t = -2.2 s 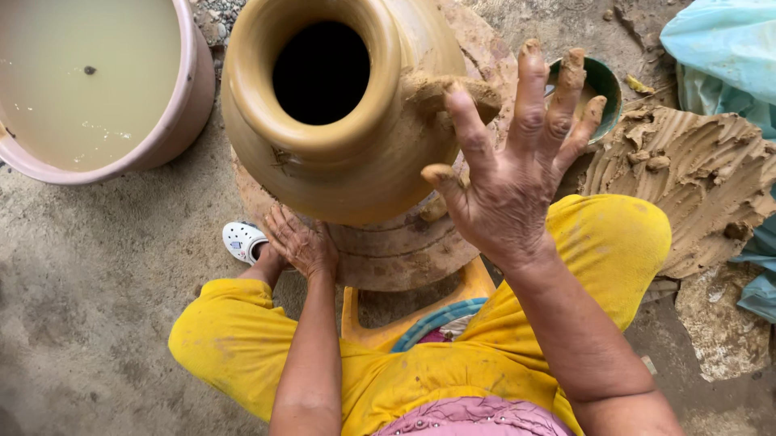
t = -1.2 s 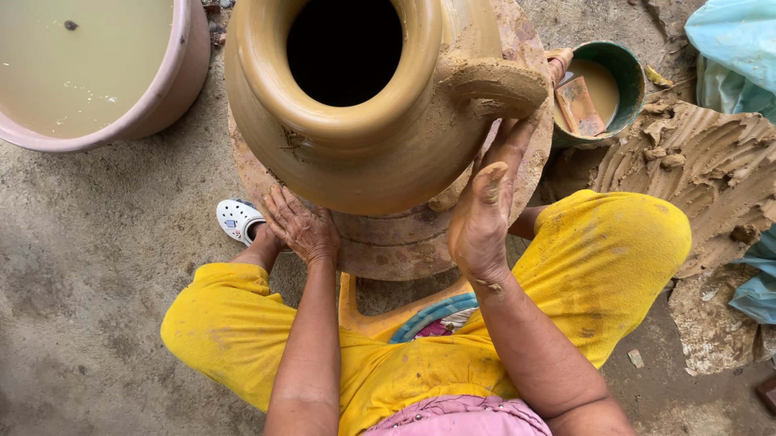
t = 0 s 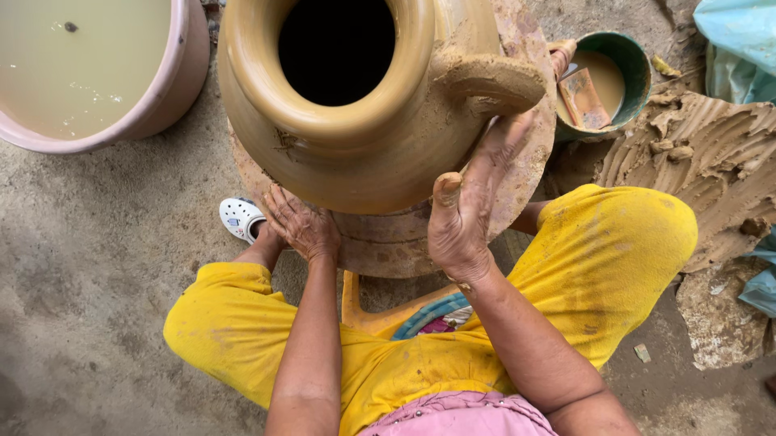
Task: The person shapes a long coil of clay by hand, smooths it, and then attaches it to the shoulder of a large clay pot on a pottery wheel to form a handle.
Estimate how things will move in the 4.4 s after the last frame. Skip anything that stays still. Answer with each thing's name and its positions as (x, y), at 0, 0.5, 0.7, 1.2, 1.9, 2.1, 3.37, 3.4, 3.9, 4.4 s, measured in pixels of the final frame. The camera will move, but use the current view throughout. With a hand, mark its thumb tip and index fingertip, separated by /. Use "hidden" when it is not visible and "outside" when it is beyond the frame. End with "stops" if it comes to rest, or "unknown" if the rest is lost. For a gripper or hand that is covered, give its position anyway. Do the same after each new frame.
large clay pot with handle: (358, 87) (358, 87) (358, 87) (358, 87) (354, 75) (362, 89) (366, 114) stops
round pottery wheel: (390, 127) (390, 127) (390, 127) (390, 127) (382, 122) (389, 123) (408, 138) stops
left hand: (319, 194)/(283, 187) (317, 191)/(283, 182) (318, 193)/(281, 183) (321, 191)/(282, 181) (302, 186)/(265, 166) (280, 177)/(232, 167) (247, 166)/(204, 148) (245, 168)/(204, 150) (159, 226)/(129, 219) (476, 293)/(492, 274)
right hand: (450, 188)/(518, 116) (584, 182)/(536, 106) (587, 195)/(545, 104) (445, 189)/(502, 77) (620, 118)/(660, 65) (585, 126)/(557, 78) (487, 259)/(428, 203) (490, 258)/(423, 199) (502, 238)/(521, 207) (501, 264)/(511, 209)

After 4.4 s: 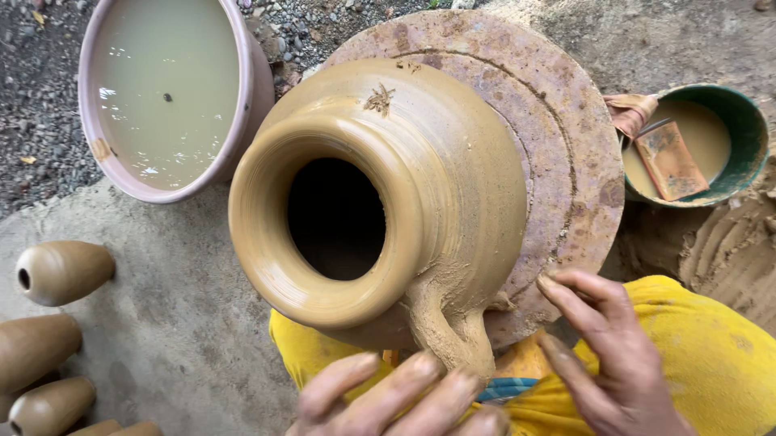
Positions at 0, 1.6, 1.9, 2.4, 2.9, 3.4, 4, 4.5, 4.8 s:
large clay pot with handle: (378, 203) (378, 203) (378, 203) (378, 203) (378, 203) (378, 203) (339, 182) (294, 211) (335, 151)
round pottery wheel: (455, 182) (455, 182) (455, 182) (455, 182) (455, 182) (455, 182) (418, 166) (391, 176) (392, 170)
left hand: (481, 407)/(490, 399) (407, 401)/(436, 401) (408, 403)/(433, 400) (412, 423)/(429, 408) outside/(445, 411) (424, 360)/(402, 309) (444, 318)/(405, 276) (449, 320)/(420, 278) (351, 229)/(313, 220)

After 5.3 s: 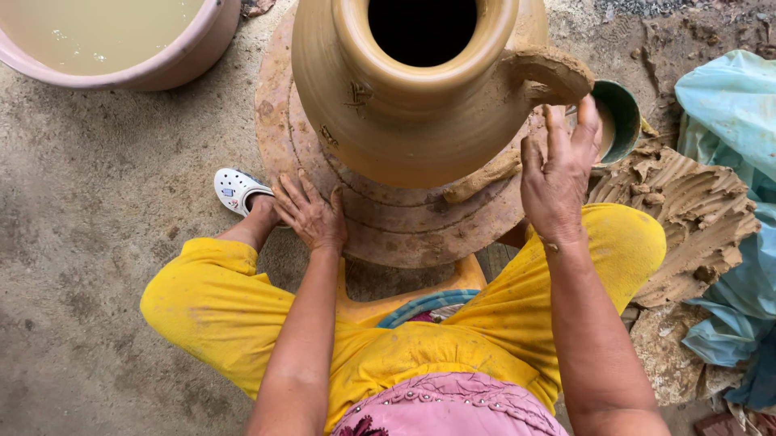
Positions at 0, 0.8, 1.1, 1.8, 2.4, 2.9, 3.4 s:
large clay pot with handle: (420, 65) (423, 68) (421, 87) stops
round pottery wheel: (406, 124) (414, 129) (411, 151) stops
clay coil: (483, 178) (501, 170) (504, 165) (493, 399) outside outside outside
left hand: (340, 185)/(300, 170) (383, 216)/(357, 186) (402, 222)/(372, 192) (448, 278)/(458, 248) (511, 336)/(490, 250) (406, 338)/(405, 219) (413, 328)/(419, 211)
right hand: (529, 142)/(545, 108) (514, 152)/(535, 117) (514, 163)/(518, 141) (561, 284)/(571, 241) (535, 381)/(550, 311) (486, 337)/(473, 294) (489, 341)/(482, 283)

